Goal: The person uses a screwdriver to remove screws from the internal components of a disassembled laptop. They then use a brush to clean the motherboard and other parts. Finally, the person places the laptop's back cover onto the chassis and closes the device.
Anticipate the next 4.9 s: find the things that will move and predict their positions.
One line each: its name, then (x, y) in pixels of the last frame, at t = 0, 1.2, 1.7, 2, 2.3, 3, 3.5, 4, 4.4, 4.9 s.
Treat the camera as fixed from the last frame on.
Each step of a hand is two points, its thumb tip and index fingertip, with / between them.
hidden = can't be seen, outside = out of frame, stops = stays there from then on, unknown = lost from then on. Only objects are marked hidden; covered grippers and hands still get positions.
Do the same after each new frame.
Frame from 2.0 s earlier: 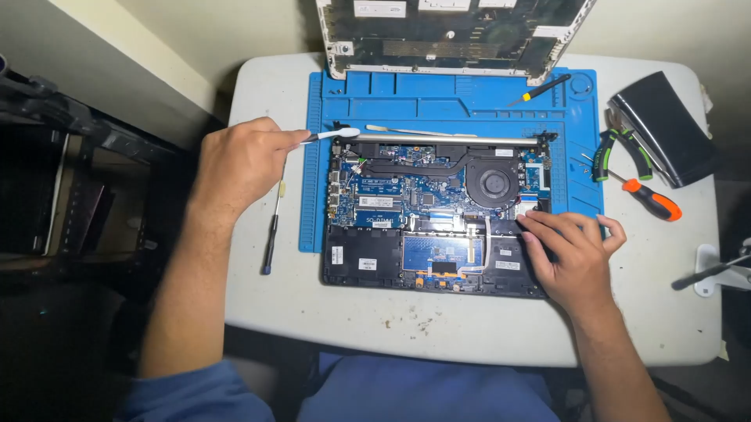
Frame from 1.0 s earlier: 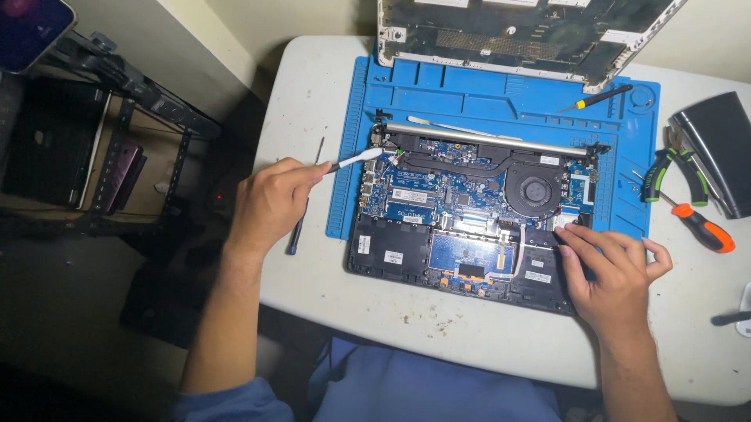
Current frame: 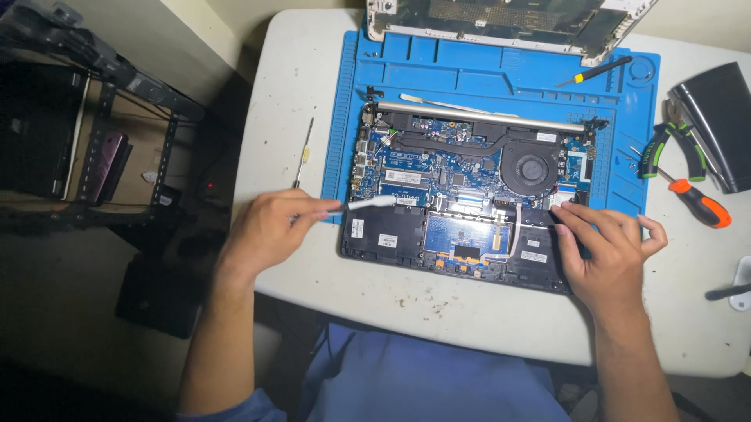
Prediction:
white and black toothbrush: (345, 206) (344, 182) (374, 185) (372, 178) (507, 200) (466, 243) (523, 181) (582, 148) (411, 127) (305, 176)
left hand: (321, 214)/(337, 201) (335, 188)/(347, 185) (338, 189)/(351, 186) (302, 184)/(319, 183) (402, 198)/(415, 203) (384, 247)/(395, 247) (406, 192)/(427, 190) (447, 167)/(464, 168) (343, 176)/(350, 152) (333, 195)/(320, 173)
right hand: (562, 220)/(555, 211) (561, 220)/(554, 212) (562, 221)/(556, 213) (563, 223)/(558, 215) (564, 223)/(560, 213) (562, 220)/(558, 212) (562, 220)/(560, 213) (563, 221)/(559, 212) (568, 223)/(571, 209) (574, 207)/(588, 226)

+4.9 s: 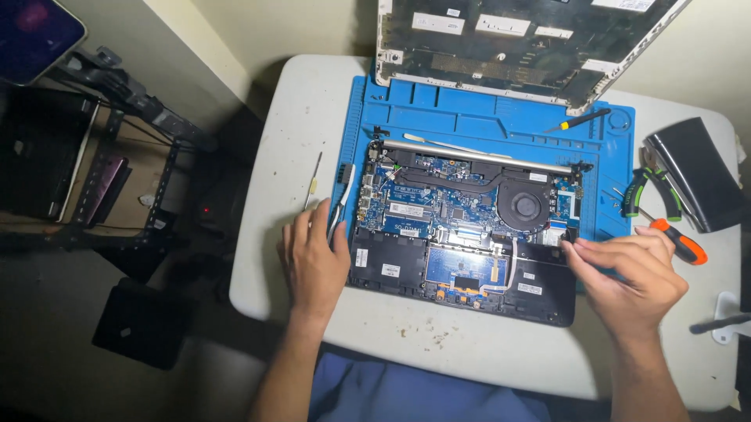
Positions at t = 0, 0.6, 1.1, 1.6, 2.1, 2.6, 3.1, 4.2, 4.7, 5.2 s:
left hand: (341, 224)/(329, 202) (374, 137)/(384, 123) (370, 125)/(382, 130) (370, 130)/(381, 135) (364, 138)/(382, 143) (366, 163)/(382, 156) (347, 165)/(371, 156) (391, 163)/(408, 154) (551, 176)/(551, 168) (552, 172)/(551, 171)
right hand: (567, 241)/(581, 259) (398, 235)/(411, 178) (368, 233)/(398, 155) (368, 232)/(397, 155) (368, 231)/(398, 154) (369, 230)/(397, 156) (379, 195)/(402, 146) (578, 182)/(579, 161) (595, 189)/(592, 158) (587, 171)/(583, 159)

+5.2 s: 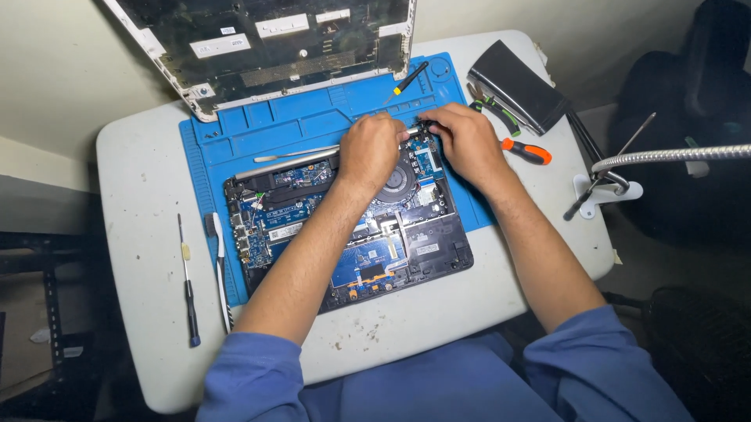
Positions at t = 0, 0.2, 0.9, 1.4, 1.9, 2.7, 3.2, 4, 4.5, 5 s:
left hand: (405, 137)/(405, 136) (406, 137)/(404, 137) (407, 135)/(403, 135) (408, 135)/(403, 135) (408, 132)/(402, 134) (430, 182)/(427, 164) (426, 271)/(429, 270) (433, 279)/(426, 276) stops
right hand: (429, 126)/(420, 117) (426, 125)/(422, 118) (441, 130)/(423, 125) (444, 145)/(422, 132) (452, 153)/(421, 138) (421, 132)/(413, 125) (429, 139)/(412, 128) (424, 148)/(414, 132) (424, 140)/(413, 129) (430, 143)/(414, 130)

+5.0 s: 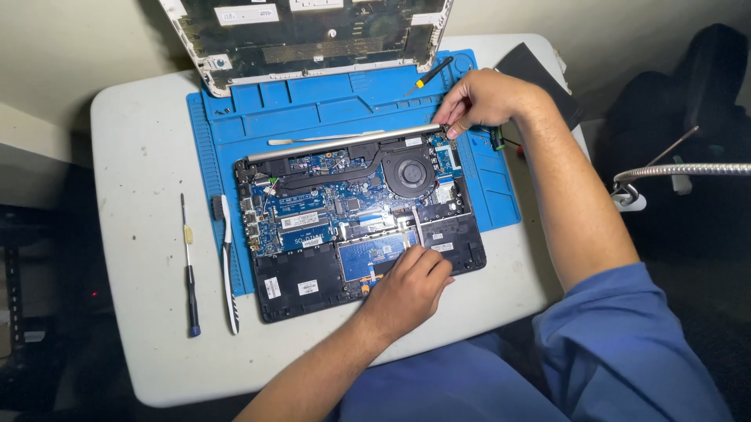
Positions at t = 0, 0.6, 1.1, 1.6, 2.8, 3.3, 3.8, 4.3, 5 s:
long blue-handled screwdriver with tape on shaft: (189, 263) (189, 263) (183, 233) (447, 148) (469, 118) (391, 169) (350, 239) (330, 250) (363, 255)
left hand: (451, 275)/(442, 277) (230, 258)/(223, 256) (184, 263)/(173, 261) (432, 151)/(439, 144) (456, 115)/(461, 113) (379, 182)/(383, 170) (339, 251)/(349, 236) (311, 270)/(319, 260) (342, 276)/(350, 257)
right hand: (452, 138)/(436, 124) (451, 132)/(447, 105) (484, 128)/(485, 115) (549, 107)/(539, 98) (575, 97)/(558, 101) (438, 162)/(437, 140) (379, 206)/(376, 203) (411, 192)/(409, 187) (427, 209)/(429, 203)

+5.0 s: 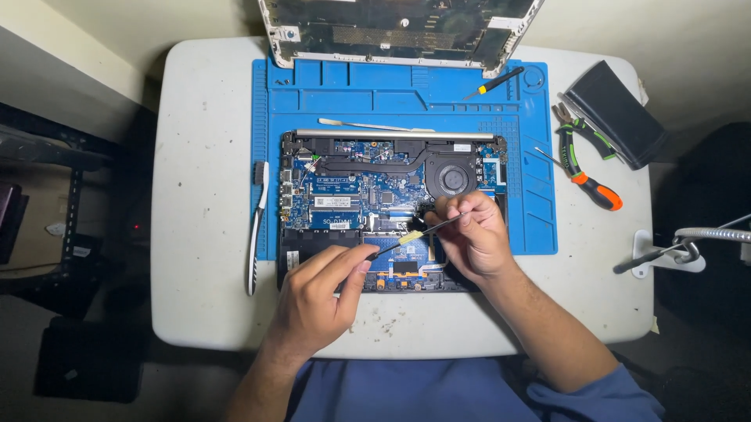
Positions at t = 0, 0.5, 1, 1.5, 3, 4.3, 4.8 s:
long blue-handled screwdriver with tape on shaft: (387, 249) (385, 250) (389, 242) (376, 261) (245, 108) (273, 118) (272, 114)
left hand: (362, 264)/(374, 248) (361, 265)/(371, 249) (369, 255)/(372, 243) (349, 291)/(342, 279) (239, 86)/(245, 98) (312, 96)/(236, 78) (276, 84)/(228, 68)
right hand: (461, 218)/(464, 212) (461, 219)/(462, 214) (459, 204)/(456, 201) (448, 211)/(465, 184) (408, 227)/(412, 188) stops

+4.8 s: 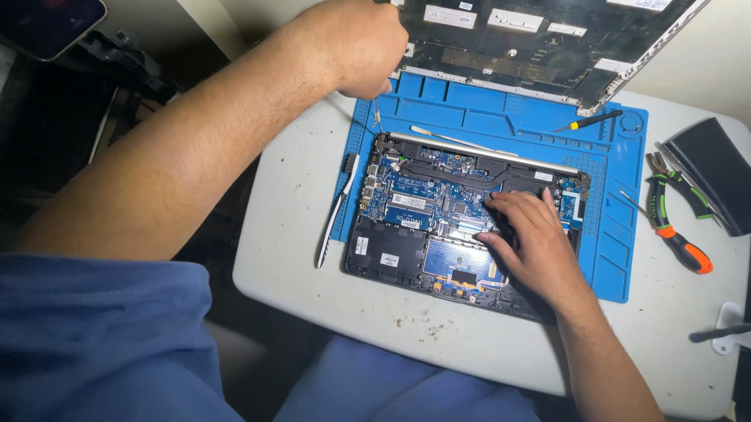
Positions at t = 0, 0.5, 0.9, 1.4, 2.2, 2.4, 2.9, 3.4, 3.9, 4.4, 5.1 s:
long blue-handled screwdriver with tape on shaft: (377, 110) (378, 110) (379, 111) (379, 115) (380, 114) (378, 111) (375, 109) (378, 109) (376, 111) (420, 188) (450, 239)
left hand: (386, 86)/(351, 66) (358, 83)/(367, 91) (371, 104)/(362, 93) (376, 103)/(369, 98) (375, 102)/(370, 93) (382, 95)/(351, 81) (374, 102)/(348, 81) (386, 98)/(364, 78) (374, 101)/(338, 81) (407, 194)/(402, 186) (442, 245)/(439, 235)
right hand: (480, 238)/(487, 204) (480, 238)/(486, 203) (480, 238)/(487, 203) (480, 237)/(487, 203) (480, 237)/(487, 203) (481, 238)/(487, 204) (480, 238)/(486, 203) (481, 236)/(487, 205) (482, 236)/(487, 202) (493, 236)/(513, 215) (490, 232)/(488, 230)

